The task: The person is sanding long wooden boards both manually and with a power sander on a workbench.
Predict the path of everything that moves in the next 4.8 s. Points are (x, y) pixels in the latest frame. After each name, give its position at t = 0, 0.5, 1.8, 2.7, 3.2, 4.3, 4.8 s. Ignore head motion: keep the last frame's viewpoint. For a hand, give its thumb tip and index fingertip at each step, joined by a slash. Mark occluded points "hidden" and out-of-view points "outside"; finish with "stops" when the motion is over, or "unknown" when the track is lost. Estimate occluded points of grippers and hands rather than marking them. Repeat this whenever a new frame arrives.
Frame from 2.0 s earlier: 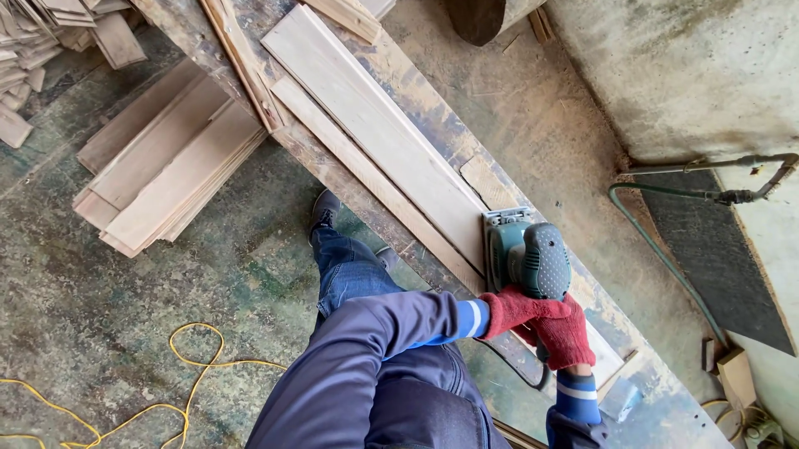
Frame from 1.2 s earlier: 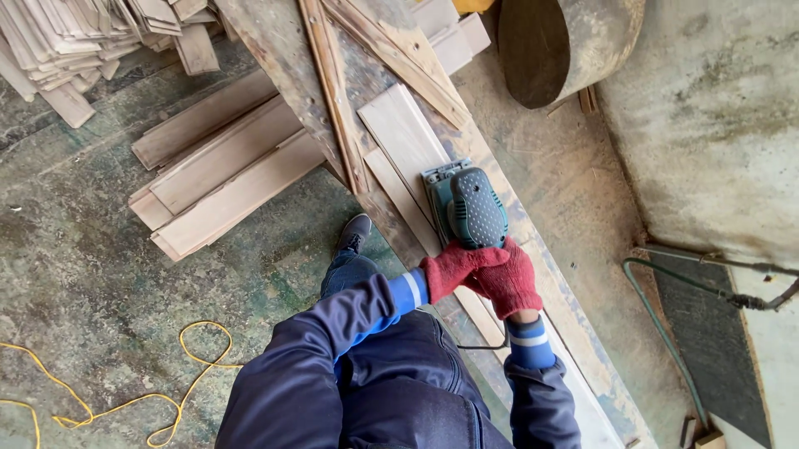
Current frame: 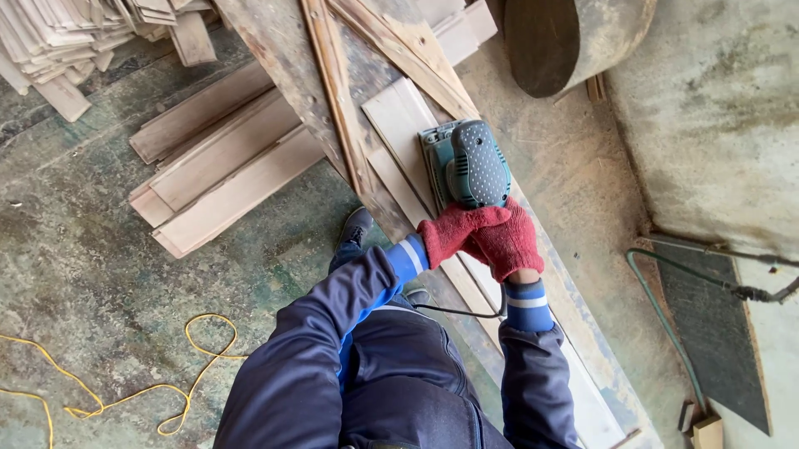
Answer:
teal power sander: (468, 168) (545, 280) (500, 273) (476, 230) (553, 345) (556, 323) (505, 233)
left hand: (506, 207)/(498, 206) (577, 326)/(561, 310) (531, 312)/(518, 293) (509, 267)/(500, 252) (590, 390)/(568, 366) (588, 367)/(568, 349) (544, 275)/(529, 261)
right hand: (478, 209)/(488, 211) (566, 328)/(555, 324) (516, 321)/(518, 316) (495, 286)/(493, 273) (575, 402)/(566, 387) (569, 368)/(562, 364) (518, 277)/(520, 270)

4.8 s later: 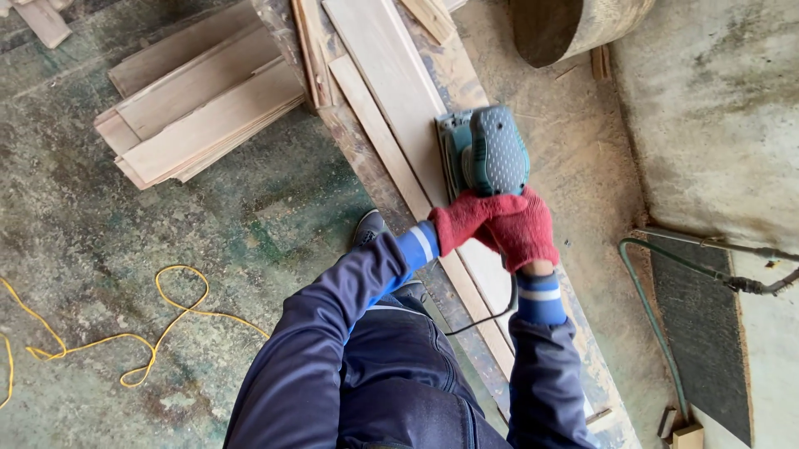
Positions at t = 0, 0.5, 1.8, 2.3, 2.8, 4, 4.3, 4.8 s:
teal power sander: (486, 155) (482, 114) (574, 408) (520, 335) (468, 244) (529, 346) (570, 418) (588, 445)
left hand: (526, 194)/(513, 192) (521, 156)/(514, 159) outside/(574, 448) (548, 384)/(534, 359) (512, 291)/(499, 271) (562, 390)/(547, 363) outside outside
right hand: (498, 201)/(502, 200) (495, 160)/(497, 159) (572, 447)/(569, 434) (524, 386)/(532, 381) (480, 291)/(485, 285) (541, 406)/(549, 396) outside outside

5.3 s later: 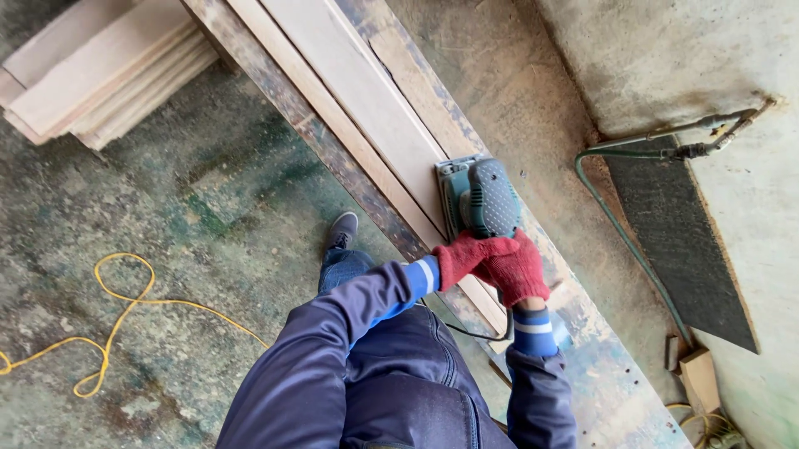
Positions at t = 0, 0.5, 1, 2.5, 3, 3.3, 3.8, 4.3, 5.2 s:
teal power sander: (481, 200) (389, 161) (467, 226) (524, 263) (574, 328) (561, 309) (495, 205) (409, 91) (465, 187)
left hand: (522, 240)/(507, 236) (408, 201)/(419, 212) (476, 275)/(475, 276) (537, 328)/(526, 308) (597, 389)/(572, 372) (589, 369)/(562, 356) (526, 252)/(520, 248) (440, 138)/(443, 140) (506, 224)/(499, 221)
right hand: (499, 236)/(502, 235) (415, 205)/(422, 201) (491, 279)/(493, 264) (529, 311)/(524, 308) (563, 365)/(553, 367) (568, 349)/(558, 349) (512, 249)/(513, 246) (432, 126)/(437, 133) (480, 224)/(486, 221)

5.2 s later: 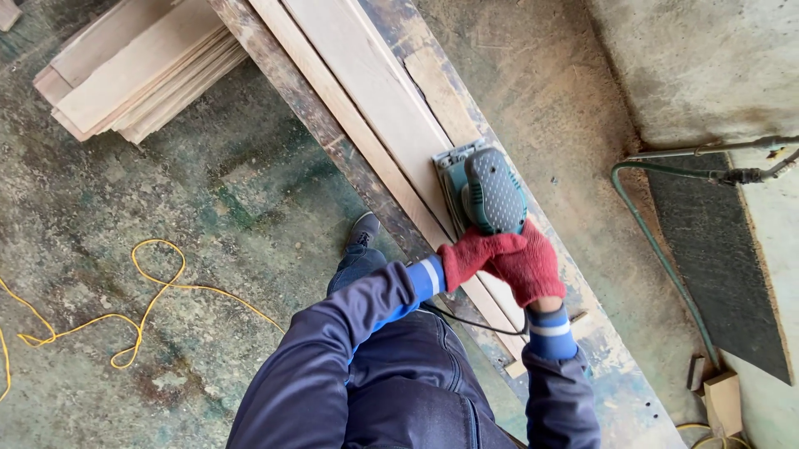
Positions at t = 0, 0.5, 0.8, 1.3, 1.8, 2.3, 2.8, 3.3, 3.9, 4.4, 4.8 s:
teal power sander: (483, 193) (493, 270) (479, 234) (427, 150) (398, 96) (483, 205) (574, 344) outside outside outside (695, 417)
blue-grey sandpaper piece: (597, 368) (597, 368) (597, 368) (597, 368) (597, 368) (597, 368) (597, 368) (597, 368) (597, 368) (597, 368) (612, 443)
left hand: (524, 233)/(517, 228) (523, 327)/(525, 312) (517, 278)/(507, 268) (464, 185)/(463, 187) (413, 129)/(428, 142) (506, 242)/(505, 242) (602, 385)/(582, 362) outside (494, 357)/(490, 357) (505, 377)/(505, 369) (493, 326)/(488, 320)
right hand: (497, 234)/(503, 229) (494, 322)/(511, 306) (493, 278)/(499, 271) (441, 189)/(449, 188) (420, 137)/(423, 135) (494, 249)/(498, 240) (594, 390)/(580, 368) outside outside outside (552, 432)/(575, 409)

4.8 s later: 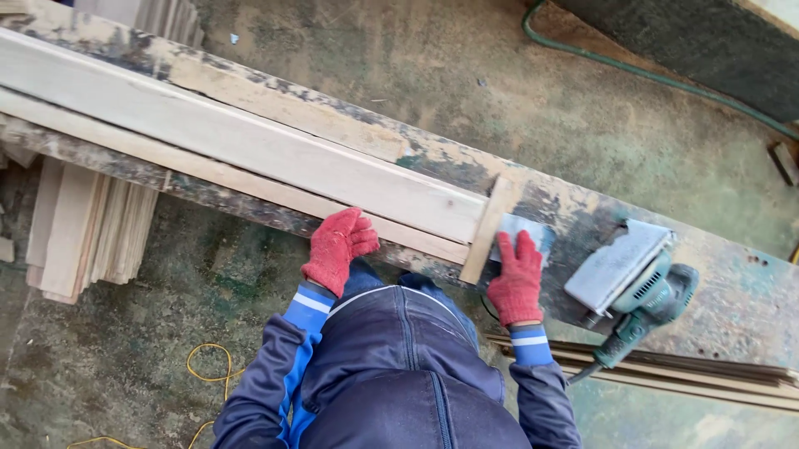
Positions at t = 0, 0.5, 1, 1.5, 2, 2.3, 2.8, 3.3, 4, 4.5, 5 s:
long pale wooden board: (206, 127) (185, 115) (178, 113) stops
blue-grey sandpaper piece: (524, 239) (447, 182) (393, 151) (410, 159) (415, 145) (306, 119) (454, 152) (451, 162) (379, 137) (313, 145) (316, 143)
left hand: (352, 215)/(353, 213) (171, 112)/(152, 92) (171, 87)/(140, 49) (167, 81)/(138, 46) (165, 73)/(136, 37) (164, 68)/(135, 32) (166, 74)/(141, 38) (165, 75)/(140, 40) (159, 73)/(134, 36) (167, 75)/(144, 41) (168, 77)/(147, 42)
right hand: (505, 272)/(504, 236) (421, 199)/(433, 180) (350, 169)/(367, 144) (363, 177)/(388, 151) (369, 166)/(392, 138) (258, 151)/(289, 116) (403, 145)/(442, 140) (442, 146)/(445, 165) (353, 131)/(369, 108) (301, 149)/(310, 123) (294, 141)/(333, 119)

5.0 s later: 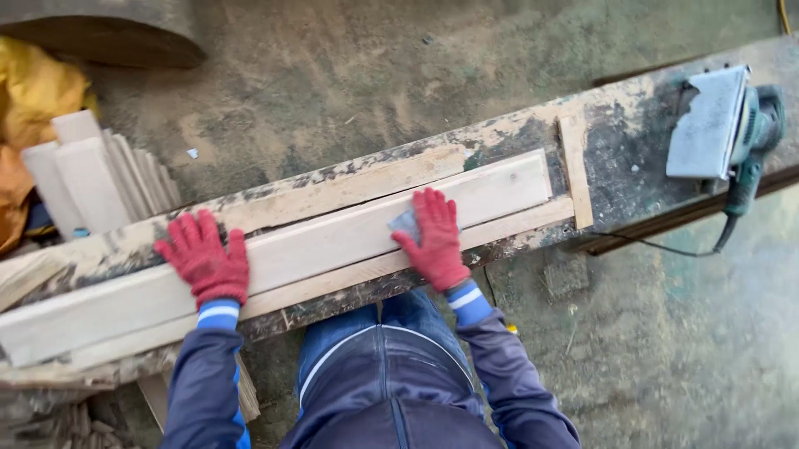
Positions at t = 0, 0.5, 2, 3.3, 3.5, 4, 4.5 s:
long pale wooden board: (275, 259) (275, 259) (275, 259) (275, 259) (265, 284) (262, 265) (257, 290)
blue-grey sandpaper piece: (415, 222) (431, 251) (485, 203) (489, 232) (353, 243) (349, 229) (436, 218)
left hand: (240, 231)/(204, 209) (462, 325)/(469, 309) (287, 257)/(246, 231) (251, 271)/(215, 251) (90, 296)/(62, 299) (50, 284)/(57, 306) outside/(15, 319)
right hand: (395, 232)/(420, 192) (503, 243)/(491, 215) (468, 214)/(465, 193) (463, 238)/(487, 213) (341, 251)/(338, 242) (328, 249)/(333, 220) (404, 222)/(422, 196)

